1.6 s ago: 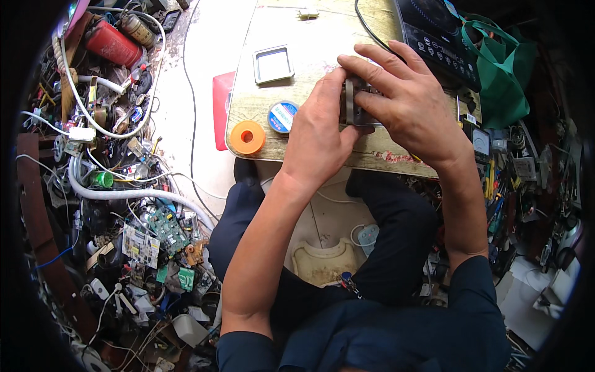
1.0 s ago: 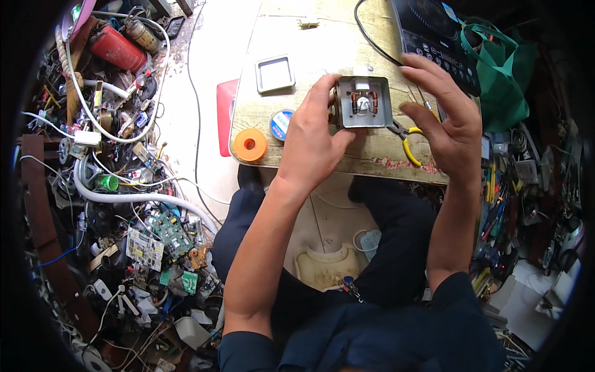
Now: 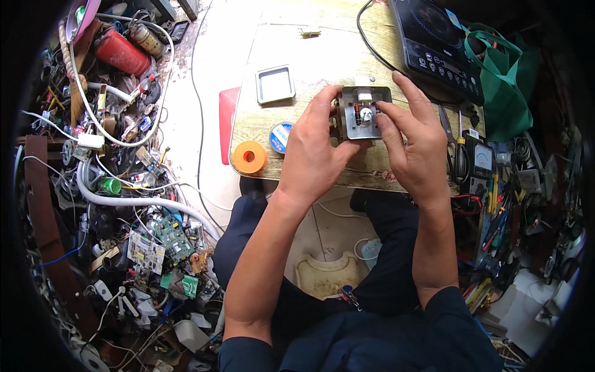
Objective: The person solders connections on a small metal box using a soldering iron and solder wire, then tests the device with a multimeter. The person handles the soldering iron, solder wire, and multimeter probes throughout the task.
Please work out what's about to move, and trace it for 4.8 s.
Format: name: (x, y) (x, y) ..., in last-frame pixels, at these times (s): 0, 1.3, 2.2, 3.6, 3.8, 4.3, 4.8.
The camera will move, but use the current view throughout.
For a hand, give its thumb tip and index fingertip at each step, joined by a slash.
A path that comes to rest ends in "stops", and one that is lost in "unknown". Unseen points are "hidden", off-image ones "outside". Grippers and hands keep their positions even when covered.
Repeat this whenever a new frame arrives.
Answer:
small metal box (magnetron): (363, 113) (374, 104) (350, 140) (355, 114) stops
red multimeter probe: hidden hidden hidden hidden (476, 226) (402, 215) (346, 222)
black multimeter probe: hidden hidden hidden hidden (476, 231) (420, 216) (476, 156)
left hand: (360, 141)/(339, 90) (373, 129)/(345, 78) (345, 172)/(334, 111) (311, 105)/(357, 71) (333, 119)/(354, 85) (387, 205)/(409, 190) (367, 206)/(364, 176)
right hand: (382, 118)/(383, 101) (395, 104)/(400, 78) (366, 171)/(390, 128) (421, 203)/(422, 201) (471, 223)/(475, 219) (406, 227)/(413, 225) (485, 162)/(476, 145)

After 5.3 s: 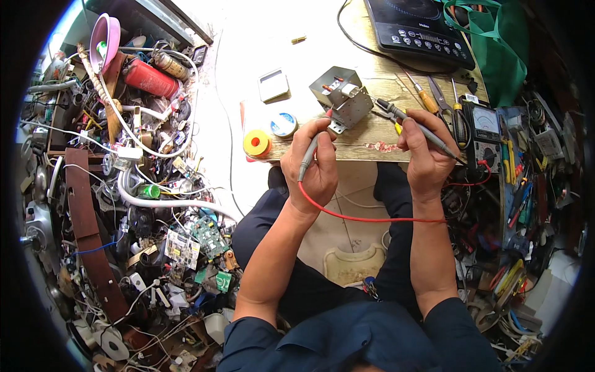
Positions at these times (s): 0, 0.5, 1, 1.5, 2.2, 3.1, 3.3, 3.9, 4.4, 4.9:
red multimeter probe: (313, 149) (322, 140) (334, 139) (338, 140) (334, 141) (328, 140) (328, 138) (332, 132) (323, 132) (327, 133)
black multimeter probe: (420, 129) (410, 129) (408, 129) (407, 127) (400, 126) (409, 124) stops
left hand: (320, 133)/(324, 118) (335, 128)/(331, 112) (344, 129)/(341, 112) (344, 128)/(345, 111) (344, 130)/(342, 113) (335, 125)/(335, 108) (334, 122)/(334, 106) (339, 119)/(338, 104) (331, 120)/(330, 104) (333, 121)/(334, 104)
right hand: (405, 124)/(406, 111) (396, 124)/(397, 113) (392, 125)/(394, 114) (390, 122)/(392, 109) (382, 121)/(383, 110) (391, 119)/(391, 107) (391, 119)/(391, 107) (389, 119)/(390, 107) (383, 117)/(383, 107) (387, 117)/(388, 109)

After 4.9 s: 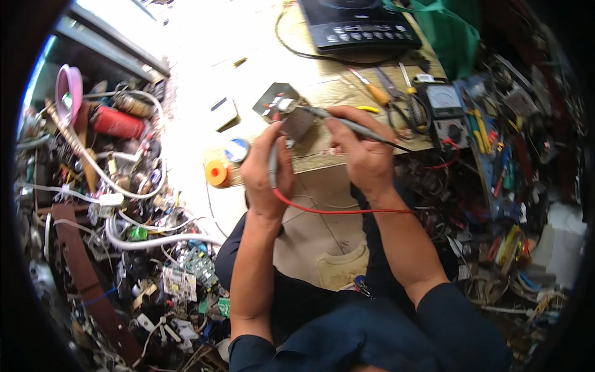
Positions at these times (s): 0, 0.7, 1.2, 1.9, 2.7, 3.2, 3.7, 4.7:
red multimeter probe: (274, 153) (297, 169) (309, 164) (303, 162) (293, 163) (343, 189) (374, 184) (388, 179)
black multimeter probe: (350, 126) (343, 160) (353, 130) (344, 128) (339, 134) (492, 182) (461, 138) (457, 115)
multimeter selector dial: (454, 131) (454, 131) (454, 131) (454, 131) (454, 131) (457, 133) (440, 130) (441, 127)
left hand: (278, 139)/(276, 122) (302, 158)/(289, 142) (317, 154)/(306, 135) (312, 151)/(303, 132) (297, 149)/(296, 134) (345, 178)/(345, 168) (371, 182)/(379, 171) (382, 177)/(391, 166)
right hand: (329, 123)/(329, 114) (330, 157)/(321, 142) (336, 128)/(331, 110) (326, 126)/(326, 113) (318, 129)/(320, 114) (480, 145)/(474, 138) (451, 137)/(456, 126) (450, 119)/(451, 132)

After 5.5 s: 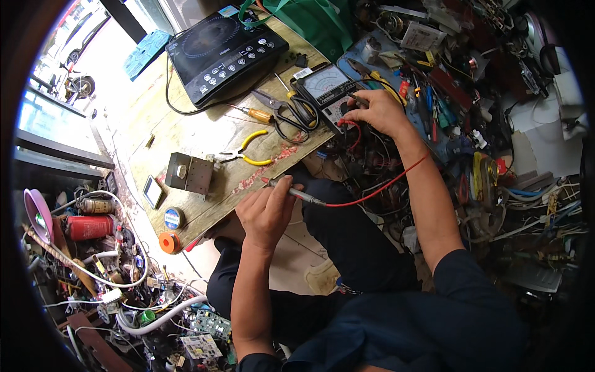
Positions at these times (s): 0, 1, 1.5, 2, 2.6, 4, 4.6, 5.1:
red multimeter probe: (293, 192) (217, 223) (215, 212) (214, 212) (214, 211) (211, 220) (294, 202) (293, 198)
black multimeter probe: (361, 100) (246, 134) (235, 152) (231, 153) (234, 154) (250, 157) (371, 109) (371, 110)
left hand: (291, 188)/(289, 177) (223, 208)/(212, 204) (214, 197)/(208, 192) unknown
right hand: (347, 117)/(352, 106) (243, 125)/(228, 126) (212, 157)/(211, 152) (210, 159)/(209, 155) (207, 162)/(208, 158) (225, 156)/(216, 143) (354, 116)/(353, 99) (347, 113)/(357, 104)

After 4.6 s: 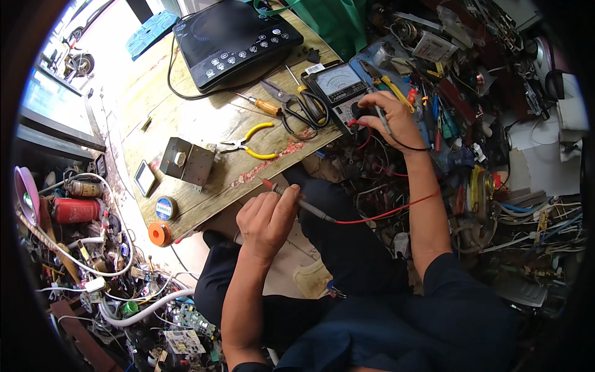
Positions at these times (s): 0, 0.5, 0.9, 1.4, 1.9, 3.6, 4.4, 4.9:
red multimeter probe: (297, 201) (297, 196) (281, 199) (207, 209) (215, 206) (204, 211) stops
black multimeter probe: (380, 113) (380, 114) (435, 122) (245, 148) (237, 150) (232, 162) stops
left hand: (293, 196)/(296, 185) (292, 191)/(294, 180) (280, 190)/(274, 181) (207, 194)/(204, 185) (212, 190)/(209, 181) (203, 196)/(204, 188) stops
right hand: (363, 117)/(364, 101) (355, 114)/(366, 106) (426, 99)/(424, 79) (228, 138)/(220, 136) (219, 147)/(215, 145) (206, 159)/(204, 159) stops

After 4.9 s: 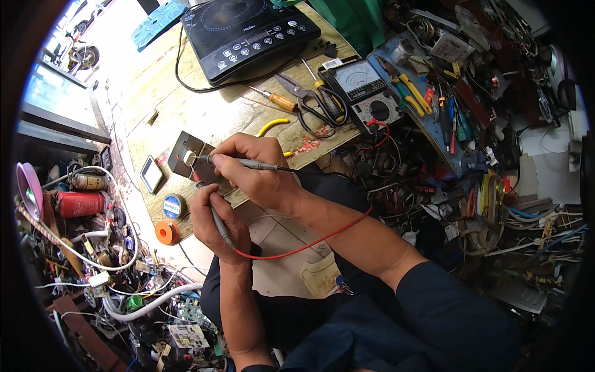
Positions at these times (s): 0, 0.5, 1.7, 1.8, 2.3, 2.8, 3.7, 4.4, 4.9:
red multimeter probe: (213, 211) (214, 211) (227, 207) (227, 207) (222, 209) stops
black multimeter probe: (243, 163) (243, 162) (256, 155) (256, 155) (257, 154) (397, 101) (400, 98) (272, 140) (257, 152)
multimeter selector dial: (379, 110) (379, 110) (379, 110) (379, 110) (379, 110) (379, 109) (379, 108) (358, 122) (358, 122)
right hand: (219, 159)/(217, 160) (220, 158)/(218, 160) (232, 152)/(225, 150) (232, 152)/(225, 150) (234, 150)/(224, 143) (376, 96)/(386, 95) (378, 107)/(392, 94) (246, 137)/(244, 131) (234, 155)/(234, 145)

